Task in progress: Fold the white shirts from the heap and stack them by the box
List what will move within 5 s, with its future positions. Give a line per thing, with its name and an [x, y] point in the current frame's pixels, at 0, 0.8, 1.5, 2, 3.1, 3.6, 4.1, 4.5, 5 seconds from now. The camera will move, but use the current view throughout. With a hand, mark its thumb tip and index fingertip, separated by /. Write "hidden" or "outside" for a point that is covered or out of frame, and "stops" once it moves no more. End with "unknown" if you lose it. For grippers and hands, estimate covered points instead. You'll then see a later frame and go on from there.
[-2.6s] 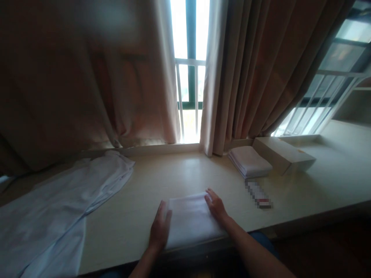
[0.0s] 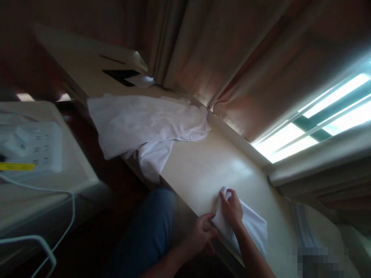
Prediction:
folded white shirt: [243, 225] [239, 225] [236, 225] [236, 226] [234, 224] [237, 225] [241, 225] [237, 223] [235, 224]
left hand: [218, 230]/[213, 215] [223, 226]/[219, 220] [220, 228]/[217, 226] [218, 229]/[217, 230] [207, 229]/[208, 232] [221, 235]/[223, 214] [218, 235]/[221, 215] [222, 239]/[222, 215] [243, 202]/[242, 188]

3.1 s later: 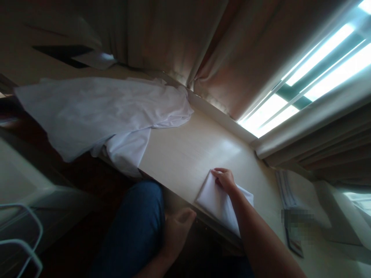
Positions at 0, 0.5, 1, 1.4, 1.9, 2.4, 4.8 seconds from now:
folded white shirt: [223, 201] [225, 202] [228, 202] [225, 200] [224, 201] [226, 187] [234, 191]
left hand: [195, 212]/[196, 214] [209, 214]/[210, 195] [207, 215]/[209, 196] [211, 218]/[209, 196] [229, 180]/[228, 167] [232, 214]/[236, 205] [221, 195]/[216, 196]
right hand: [212, 170]/[213, 170] [213, 168]/[214, 168] [205, 184]/[216, 169] [213, 169]/[214, 169] [241, 189]/[242, 194] [252, 194]/[250, 198] [232, 212]/[228, 208]

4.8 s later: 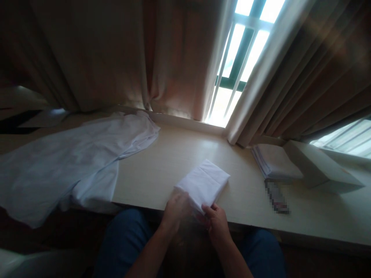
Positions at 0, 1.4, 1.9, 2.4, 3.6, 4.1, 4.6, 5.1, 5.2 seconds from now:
right hand: [202, 203]/[203, 202] [200, 205]/[200, 208] [195, 210]/[198, 208] [199, 209]/[204, 209] [203, 205]/[209, 204] [218, 202]/[216, 194] [201, 198]/[210, 185] [215, 174]/[226, 169] [216, 174]/[226, 168]

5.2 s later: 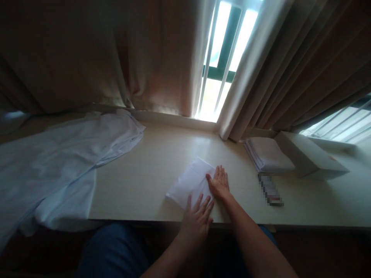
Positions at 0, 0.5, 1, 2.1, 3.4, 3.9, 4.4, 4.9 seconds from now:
folded white shirt: [194, 186] [198, 190] [199, 194] [204, 205] [199, 198] [198, 198] [198, 194] [198, 195]
left hand: [212, 219]/[216, 203] [197, 203]/[190, 184] [199, 219]/[191, 188] [183, 218]/[194, 209] [183, 182]/[180, 169] [180, 180]/[178, 179] [182, 171]/[180, 174] [183, 175]/[181, 171]
right hand: [208, 174]/[219, 167] [208, 176]/[219, 168] [184, 184]/[184, 174] [234, 226]/[222, 212] [221, 180]/[225, 179] [223, 180]/[222, 181] stops

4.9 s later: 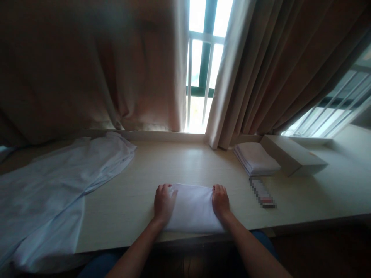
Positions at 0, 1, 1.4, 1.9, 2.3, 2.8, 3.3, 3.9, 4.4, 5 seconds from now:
folded white shirt: [192, 208] [195, 203] [194, 202] [191, 212] [192, 211] [191, 212] [195, 212] [196, 211] [196, 212] [195, 215]
left hand: [176, 189]/[173, 186] [191, 216]/[195, 201] [187, 210]/[181, 193] [186, 223]/[175, 206] [185, 203]/[173, 191] [184, 203]/[172, 191] [185, 202]/[174, 191] [191, 221]/[184, 200] [187, 223]/[180, 203] [182, 227]/[176, 206]
right hand: [216, 190]/[213, 188] [194, 211]/[196, 196] [197, 207]/[206, 191] [198, 216]/[204, 195] [199, 216]/[204, 195] [190, 202]/[196, 188] [207, 195]/[215, 185] unknown

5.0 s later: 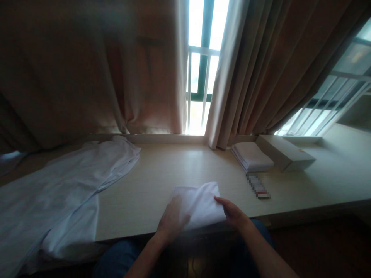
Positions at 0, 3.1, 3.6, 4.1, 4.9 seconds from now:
folded white shirt: [198, 205] hidden [251, 150] stops
left hand: [187, 216]/[181, 200] [169, 203]/[166, 195] stops

